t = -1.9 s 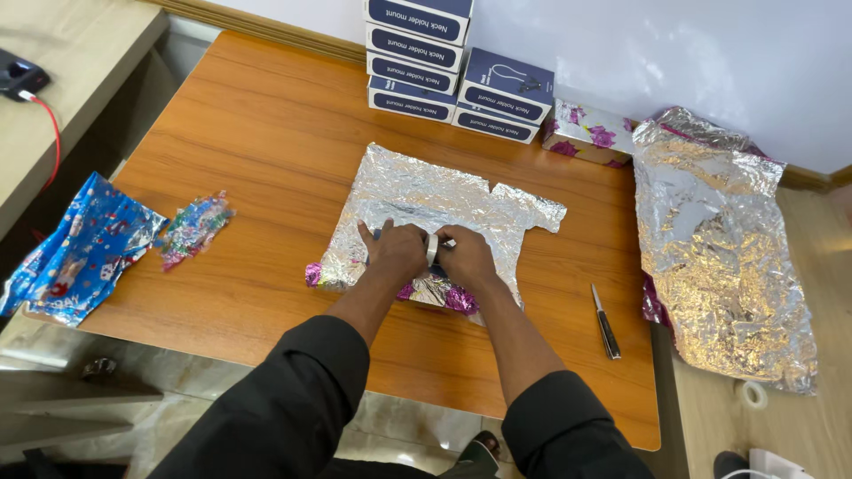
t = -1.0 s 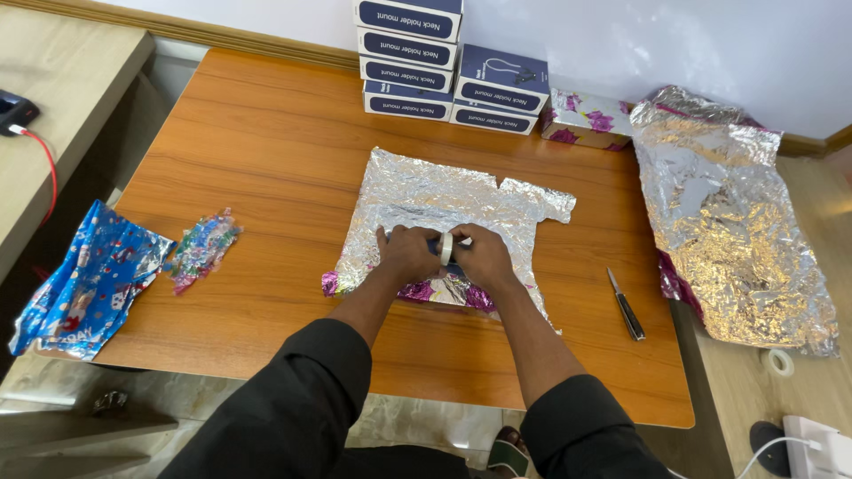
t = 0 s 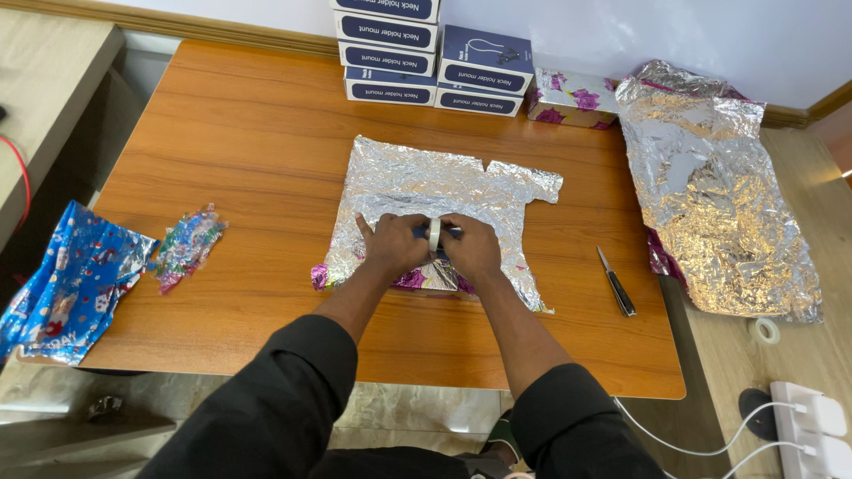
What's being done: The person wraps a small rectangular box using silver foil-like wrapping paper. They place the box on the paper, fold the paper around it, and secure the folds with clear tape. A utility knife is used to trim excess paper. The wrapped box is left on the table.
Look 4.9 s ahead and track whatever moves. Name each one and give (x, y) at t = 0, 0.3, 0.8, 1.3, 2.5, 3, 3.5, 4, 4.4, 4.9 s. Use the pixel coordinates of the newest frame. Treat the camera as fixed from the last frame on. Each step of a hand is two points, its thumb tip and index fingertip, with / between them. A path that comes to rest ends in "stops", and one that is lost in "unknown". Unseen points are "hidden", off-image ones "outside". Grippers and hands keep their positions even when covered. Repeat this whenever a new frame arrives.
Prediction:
black-handled knife: (616, 285) (616, 285) (616, 285) (616, 285) (608, 275) (552, 253) (456, 249) (454, 263) stops
right hand: (439, 233)/(439, 218) (439, 234)/(439, 220) (438, 234)/(439, 220) (439, 232)/(437, 220) (590, 279)/(597, 266) (561, 249)/(547, 234) (455, 241)/(432, 217) (460, 261)/(439, 244) (444, 270)/(437, 252) (444, 268)/(436, 253)

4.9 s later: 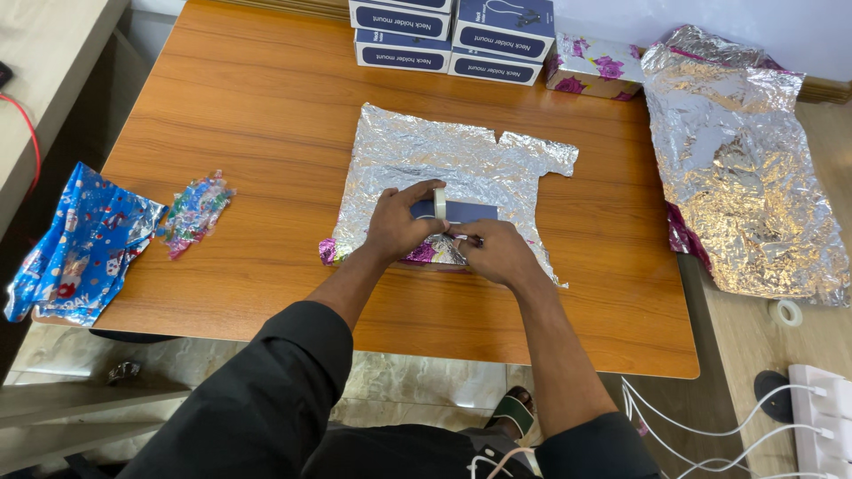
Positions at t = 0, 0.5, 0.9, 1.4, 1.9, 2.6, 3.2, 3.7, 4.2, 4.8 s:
roll of clear tape: (439, 204) (438, 204) (442, 206) (439, 206) (435, 206) (434, 202) (429, 197) (430, 194) (423, 202) (397, 205)
black-handled knife: (471, 241) (458, 236) (483, 270) (474, 269) (476, 264) (452, 250) (451, 243) (455, 244) (448, 283) (414, 285)
left hand: (443, 230)/(440, 187) (450, 220)/(440, 188) (449, 221)/(440, 187) (448, 222)/(440, 189) (444, 218)/(435, 188) (442, 214)/(433, 187) (437, 207)/(429, 184) (437, 205)/(430, 186) (435, 214)/(426, 188) (406, 221)/(405, 191)
right hand: (457, 244)/(448, 229) (457, 244)/(449, 232) (453, 244)/(446, 241) (447, 244)/(446, 248) (454, 230)/(450, 226) (438, 251)/(438, 237) (434, 244)/(438, 235) (436, 244)/(447, 237) (422, 235)/(432, 226) (401, 238)/(412, 233)

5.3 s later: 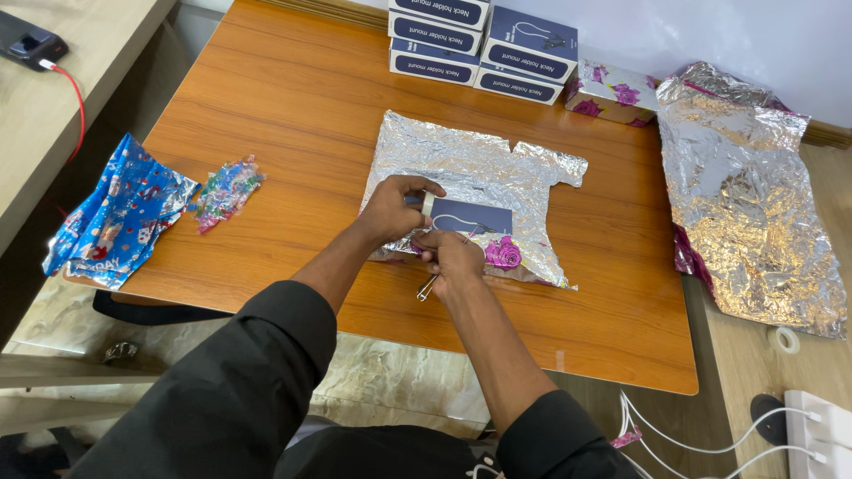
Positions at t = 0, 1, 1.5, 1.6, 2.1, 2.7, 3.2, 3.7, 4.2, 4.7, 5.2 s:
black-handled knife: (437, 275) (440, 267) (454, 266) (458, 263) (480, 255) (453, 205) (445, 204) stops
left hand: (427, 223)/(443, 195) (432, 224)/(439, 201) (430, 227)/(440, 181) (427, 229)/(439, 177) (433, 231)/(435, 180) (429, 229)/(409, 150) (431, 240)/(425, 194) (428, 220)/(424, 199) (423, 228)/(422, 199) (419, 229)/(422, 201) (418, 229)/(417, 195)
right hand: (422, 238)/(425, 234) (421, 234)/(423, 235) (424, 236)/(429, 238) (425, 236)/(429, 240) (439, 232)/(444, 229) (428, 206)/(433, 192) (430, 208)/(427, 197) (431, 206)/(423, 197) (427, 201)/(425, 187) (429, 204)/(428, 193) (431, 203)/(434, 184)

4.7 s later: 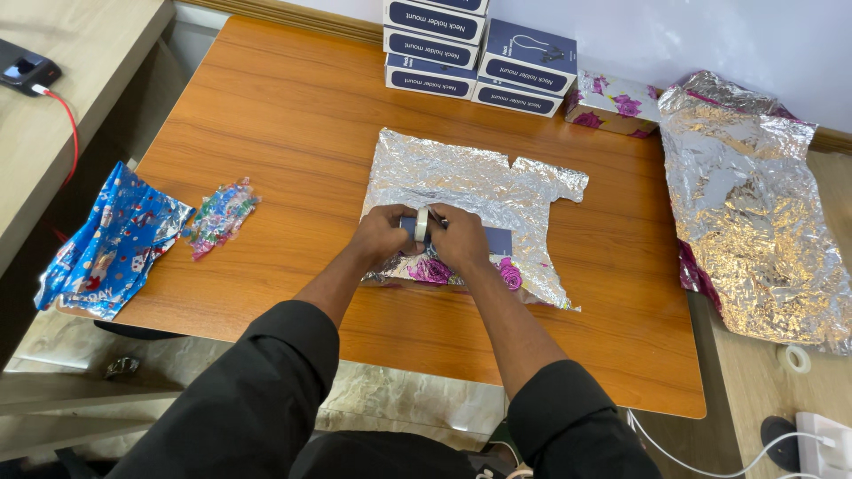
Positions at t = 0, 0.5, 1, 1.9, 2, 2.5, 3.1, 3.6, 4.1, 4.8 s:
roll of clear tape: (421, 225) (424, 223) (421, 225) (420, 230) (418, 230) (413, 230) (405, 229) (403, 226) (400, 216) (427, 211)
black-handled knife: (439, 220) (443, 220) (448, 242) (460, 286) (461, 292) (457, 282) (445, 270) hidden hidden hidden
left hand: (418, 247)/(420, 218) (417, 247)/(415, 212) (416, 247)/(428, 202) (413, 250)/(428, 214) (412, 252)/(424, 214) (416, 248)/(422, 213) (413, 249)/(412, 213) (415, 250)/(410, 215) (411, 238)/(406, 204) (437, 234)/(431, 197)
right hand: (428, 222)/(426, 210) (429, 222)/(432, 201) (447, 264)/(433, 247) (434, 257)/(428, 259) (434, 259)/(427, 264) (435, 250)/(432, 244) (433, 264)/(422, 251) (423, 267)/(422, 247) (419, 271)/(423, 243) (483, 249)/(495, 237)

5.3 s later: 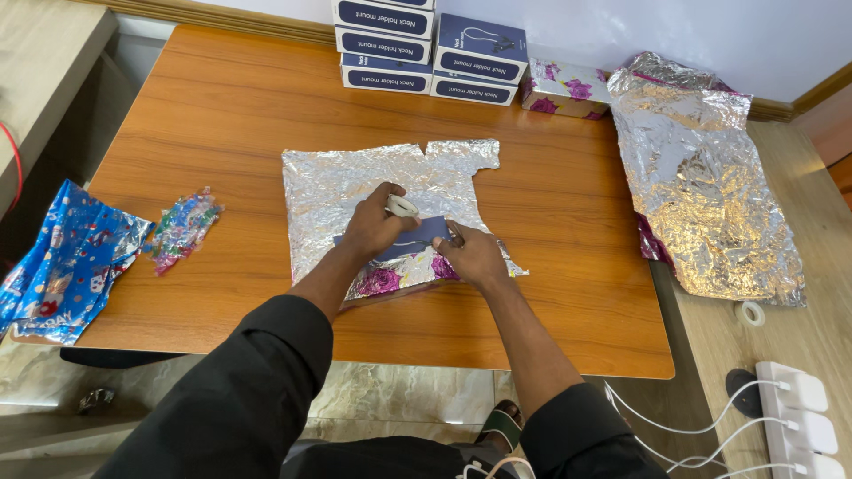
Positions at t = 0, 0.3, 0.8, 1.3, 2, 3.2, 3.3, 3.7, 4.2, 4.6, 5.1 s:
roll of clear tape: (402, 206) (390, 205) (395, 206) (399, 210) (416, 211) (440, 199) (439, 197) (434, 204) stops
black-handled knife: (455, 238) (466, 266) (468, 268) (455, 224) hidden hidden hidden hidden hidden hidden hidden
small dark blue box: (398, 243) (382, 242) (381, 235) (378, 237) (382, 241) (388, 231) (386, 231) (380, 231) stops
silver foil wrapping sheet with pink flowers: (390, 217) (379, 216) (382, 210) (375, 214) (384, 214) (385, 201) (383, 201) (380, 204) (383, 200) stops
left hand: (417, 223)/(402, 194) (406, 220)/(387, 191) (407, 222)/(390, 191) (409, 229)/(394, 200) (414, 215)/(421, 207) (419, 226)/(405, 200) (420, 225)/(404, 198) (414, 218)/(391, 196) (396, 215)/(372, 220) (401, 212)/(369, 214) (421, 181)/(420, 197)
right hand: (436, 243)/(447, 222) (431, 243)/(436, 238) (431, 243)/(433, 247) (432, 231)/(439, 219) (427, 233)/(425, 209) (438, 218)/(442, 202) (438, 217)/(442, 201) (429, 222)/(435, 208) (432, 223)/(438, 209) (433, 221)/(438, 206) (444, 227)/(441, 210)

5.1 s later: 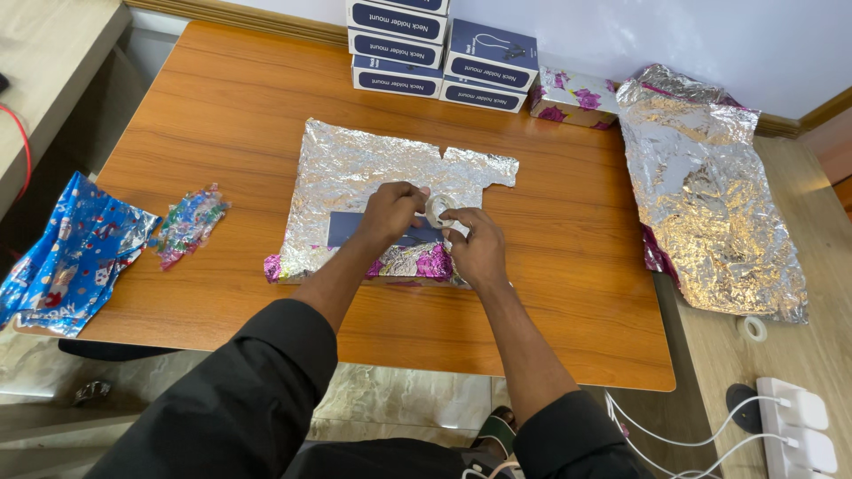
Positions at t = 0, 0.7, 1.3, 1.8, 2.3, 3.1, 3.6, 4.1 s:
black-handled knife: hidden (470, 274) (461, 269) (455, 271) (450, 277) (446, 294) (436, 302) (430, 292)
left hand: (426, 188)/(425, 204) (436, 199)/(427, 209) (432, 190)/(432, 190) (435, 194)/(433, 198) (440, 203)/(434, 191) (445, 222)/(437, 205) stops
right hand: (449, 234)/(446, 217) (445, 242)/(449, 219) (439, 229)/(448, 218) (438, 227)/(450, 224) (435, 232)/(448, 229) (437, 245)/(436, 246) (431, 252)/(432, 255) (431, 243)/(429, 242)

